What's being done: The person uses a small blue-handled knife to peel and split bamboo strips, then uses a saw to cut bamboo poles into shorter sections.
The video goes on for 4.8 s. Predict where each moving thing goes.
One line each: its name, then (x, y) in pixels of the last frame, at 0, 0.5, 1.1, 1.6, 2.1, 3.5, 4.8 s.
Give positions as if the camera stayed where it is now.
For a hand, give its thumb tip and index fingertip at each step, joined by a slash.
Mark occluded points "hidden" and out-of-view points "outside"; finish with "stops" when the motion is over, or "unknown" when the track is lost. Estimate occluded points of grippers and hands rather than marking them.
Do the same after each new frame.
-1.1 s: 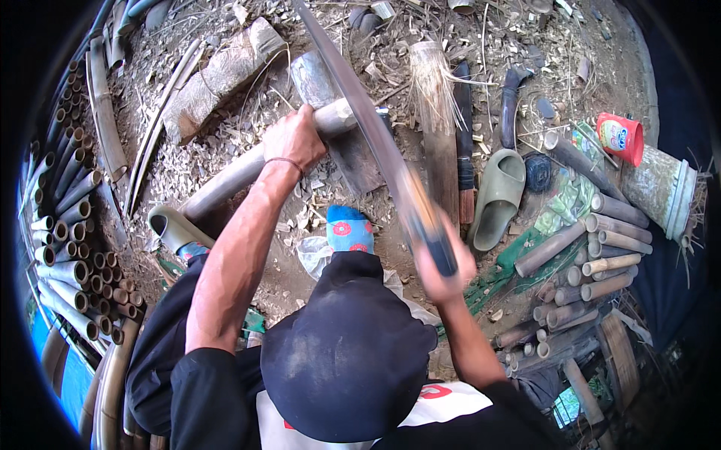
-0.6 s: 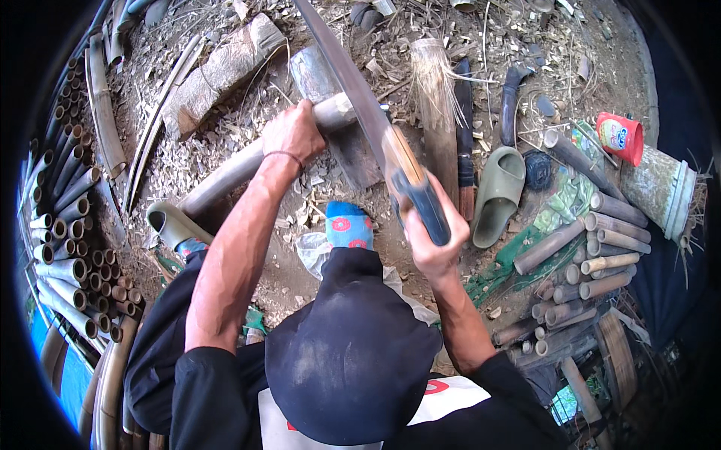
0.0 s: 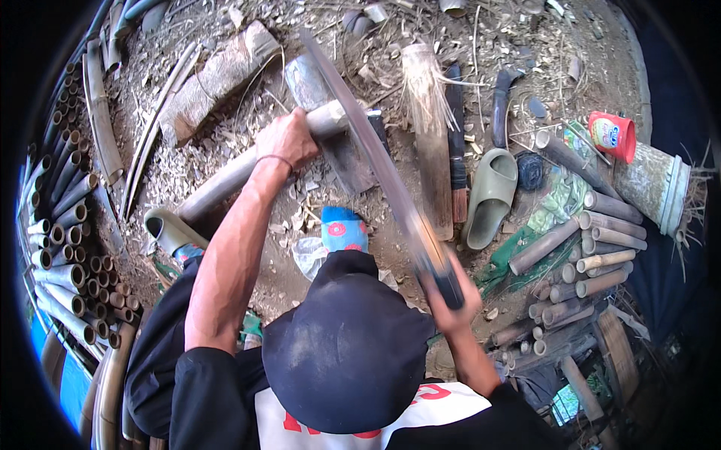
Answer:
hand saw with wooden and black handle: (393, 183) (401, 216) (392, 179) (375, 135) (373, 129) (414, 190) (561, 186)
thick bamboo pole: (250, 162) (252, 162) (254, 160) (257, 159) (259, 158) (265, 147) (270, 140)
left hand: (306, 143)/(300, 128) (305, 143)/(299, 129) (311, 136)/(305, 124) (308, 135)/(303, 124) (310, 137)/(305, 125) (306, 140)/(295, 121) (284, 155)/(280, 126)
right hand: (430, 285)/(443, 248) (440, 313)/(452, 282) (427, 271)/(439, 237) (407, 226)/(418, 192) (408, 232)/(419, 198) (436, 273)/(449, 241) (468, 170)/(490, 154)

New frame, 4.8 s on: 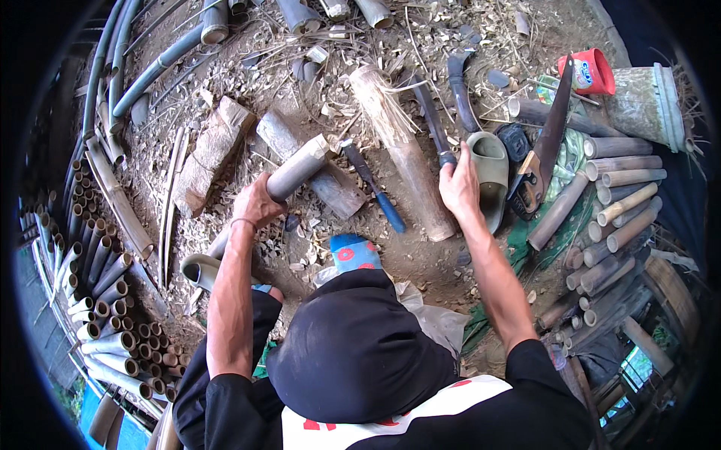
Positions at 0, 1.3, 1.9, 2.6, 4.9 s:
thick bamboo pole: (266, 195) (268, 196) (264, 197) (257, 200) (248, 233)
machete with wooden handle: (436, 128) (396, 145) (339, 162) (436, 125) (378, 127)
left hand: (282, 204)/(271, 181) (279, 206)/(270, 187) (278, 205)/(269, 187) (279, 207)/(269, 170) (322, 212)/(276, 174)
right hand: (448, 164)/(465, 141) (379, 174)/(372, 179) (342, 180)/(346, 189) (438, 164)/(454, 138) (400, 214)/(389, 201)

